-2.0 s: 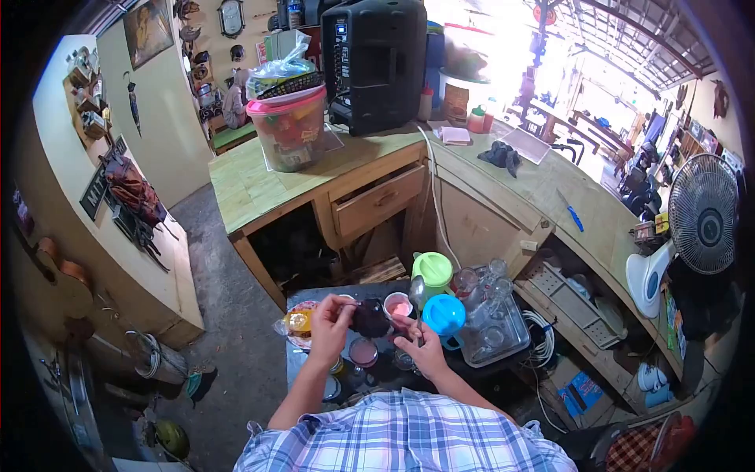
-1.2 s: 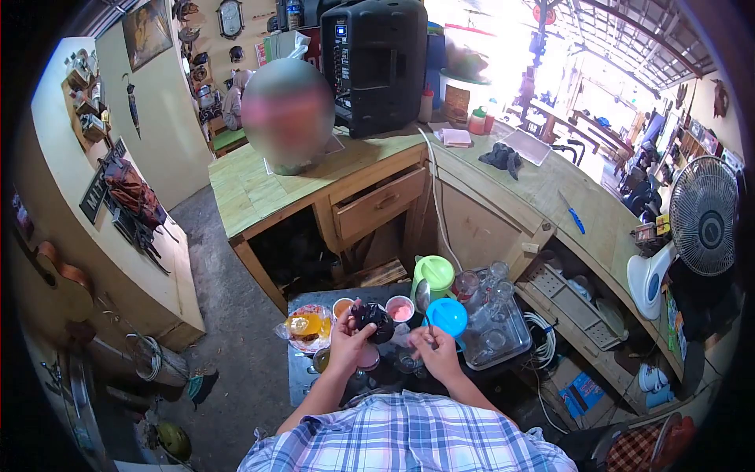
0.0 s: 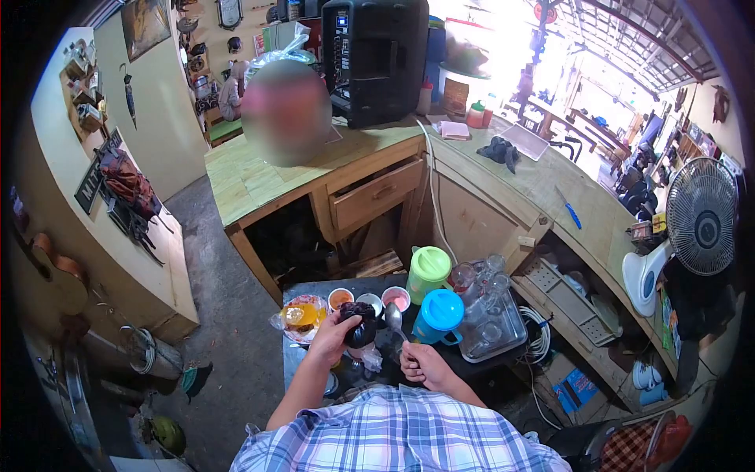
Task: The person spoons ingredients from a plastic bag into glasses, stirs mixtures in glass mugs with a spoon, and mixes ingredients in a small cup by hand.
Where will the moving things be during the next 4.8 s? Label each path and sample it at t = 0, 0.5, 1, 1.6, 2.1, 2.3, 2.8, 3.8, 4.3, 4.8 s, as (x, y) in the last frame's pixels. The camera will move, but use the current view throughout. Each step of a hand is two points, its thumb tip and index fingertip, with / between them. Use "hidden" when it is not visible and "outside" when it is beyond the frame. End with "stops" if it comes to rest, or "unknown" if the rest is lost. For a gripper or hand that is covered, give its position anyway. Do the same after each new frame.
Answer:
small plastic bag of dark syrup: (359, 324) (360, 325) (360, 320) (357, 318) (358, 318) (358, 318) (356, 316) (311, 322) stops
metal spoon: (401, 333) (399, 335) (397, 337) (397, 337) (398, 338) (398, 338) (404, 340) (422, 335) (427, 327) (450, 321)
clear glass mug with red logo: (396, 355) (396, 355) (396, 355) (396, 355) (396, 355) (396, 355) (396, 355) (396, 355) (396, 355) (410, 346)
left hand: (359, 318)/(358, 310) (366, 317)/(362, 310) (369, 322)/(360, 313) (370, 325)/(360, 312) (370, 328)/(363, 321) (370, 326)/(362, 320) (364, 322)/(357, 316) (310, 319)/(303, 312) (305, 321)/(299, 311) (406, 367)/(396, 327)

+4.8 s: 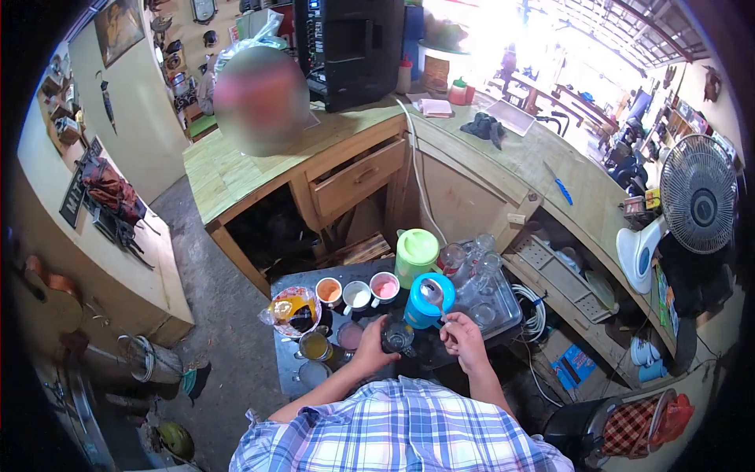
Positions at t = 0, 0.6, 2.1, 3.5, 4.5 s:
metal spoon: (440, 308) (454, 318) (421, 304) (400, 331) (395, 332)
clear glass mug with red logo: (398, 339) (409, 335) (364, 340) (333, 350) (333, 353)
left hand: (399, 356)/(385, 315) (410, 349)/(396, 307) (399, 332)/(344, 297) (393, 336)/(316, 292) (386, 328)/(333, 308)
right hand: (447, 324)/(444, 321) (462, 333)/(460, 325) (455, 277)/(457, 271) (411, 360)/(426, 358) (392, 365)/(394, 368)

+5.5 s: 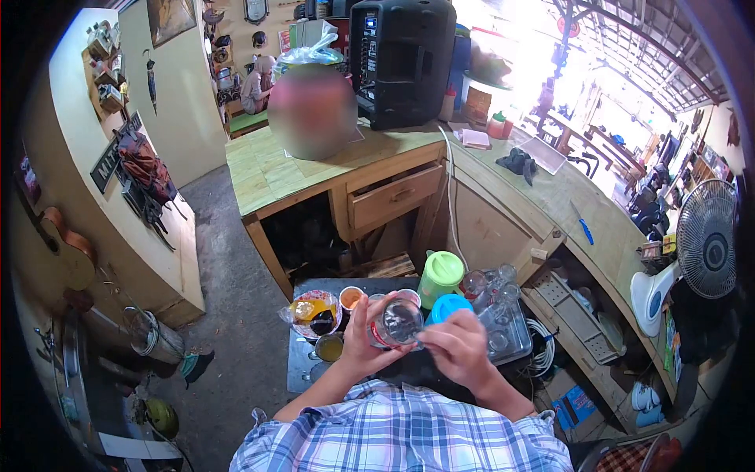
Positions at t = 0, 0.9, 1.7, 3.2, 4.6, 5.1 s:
metal spoon: (416, 337) (424, 335) (439, 335) (406, 333) (432, 322) (439, 328)
clear glass mug with red logo: (395, 323) (411, 332) (415, 334) (384, 364) (409, 333) (411, 324)
left hand: (413, 348)/(362, 295) (425, 348)/(409, 316) (427, 355)/(402, 315) (358, 334)/(433, 299) (412, 360)/(414, 284) (426, 351)/(397, 287)
right hand: (423, 347)/(421, 337) (441, 332)/(433, 331) (442, 339)/(442, 332) (426, 331)/(418, 325) (460, 309)/(450, 287) (492, 313)/(480, 308)

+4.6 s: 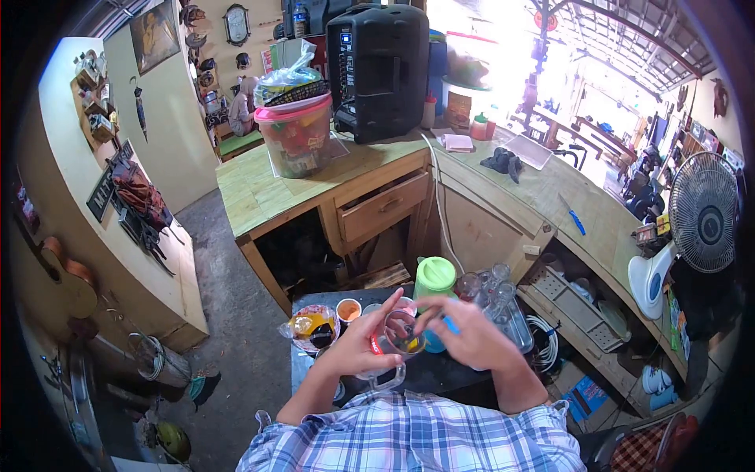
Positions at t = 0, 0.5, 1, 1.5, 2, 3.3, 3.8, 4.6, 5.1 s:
metal spoon: (415, 324) (421, 330) (428, 336) (418, 339) (414, 337) (440, 340) (400, 338) (388, 328) (414, 325)
clear glass mug with red logo: (396, 337) (396, 328) (400, 329) (401, 334) (403, 334) (400, 338) (377, 371) (377, 367) (394, 338)
left hand: (402, 363)/(398, 289) (415, 353)/(377, 292) (423, 345)/(361, 324) (424, 350)/(372, 328) (424, 350)/(382, 335) (404, 372)/(349, 274) (346, 343)/(413, 288) (350, 342)/(406, 293) (409, 364)/(354, 279)
right hand: (442, 309)/(430, 289) (470, 311)/(459, 307) (461, 326)/(448, 323) (432, 341)/(427, 340) (432, 337)/(434, 334) (459, 348)/(456, 337) (432, 330)/(427, 320) (412, 308)/(398, 302) (437, 312)/(428, 289)

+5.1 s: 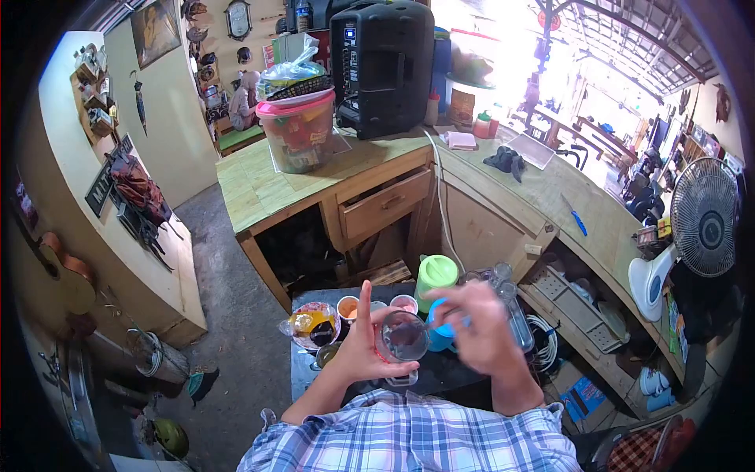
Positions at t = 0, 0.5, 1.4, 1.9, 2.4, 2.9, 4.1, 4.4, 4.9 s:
metal spoon: (422, 327) (456, 344) (414, 354) (443, 362) (433, 355) (418, 350) (413, 356) (423, 355) (417, 351)
clear glass mug with red logo: (400, 339) (405, 337) (399, 343) (406, 347) (409, 348) (405, 351) (398, 360) stops
left hand: (415, 365)/(359, 279) (426, 359)/(382, 314) (381, 354)/(394, 310) (409, 359)/(410, 314) (431, 376)/(382, 321) (423, 382)/(376, 315) (396, 391)/(370, 283) (398, 392)/(369, 284) (405, 386)/(373, 290)
right hand: (445, 313)/(437, 290) (466, 351)/(460, 331) (431, 368)/(424, 352) (449, 376)/(448, 365) (442, 372)/(446, 362) (423, 364)/(429, 356) (429, 360)/(423, 348) (442, 363)/(438, 354) (435, 349)/(426, 344)

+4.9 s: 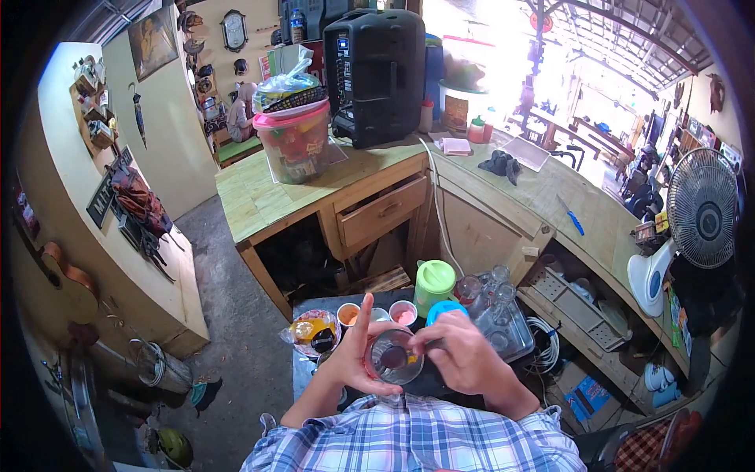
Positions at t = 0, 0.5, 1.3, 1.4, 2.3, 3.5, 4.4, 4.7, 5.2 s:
metal spoon: (409, 350) (410, 355) (437, 344) (424, 346) (432, 348) (492, 337) (489, 337) (467, 340) (475, 321)
clear glass mug with red logo: (394, 356) (396, 354) (401, 346) (403, 347) (404, 352) (468, 339) (462, 336) (446, 343) (439, 345)
left hand: (401, 387)/(366, 293) (404, 385)/(369, 289) (412, 378)/(376, 295) (414, 378)/(379, 296) (414, 381)/(382, 300) (473, 367)/(450, 285) (470, 365)/(453, 283) (452, 371)/(430, 291) (442, 373)/(421, 293)
right hand: (427, 349)/(418, 344) (424, 357)/(424, 354) (463, 331)/(455, 333) (445, 336)/(439, 337) (452, 335)/(445, 332) (506, 331)/(496, 327) (498, 340)/(496, 330) (471, 344)/(470, 343) (491, 312)/(483, 314)

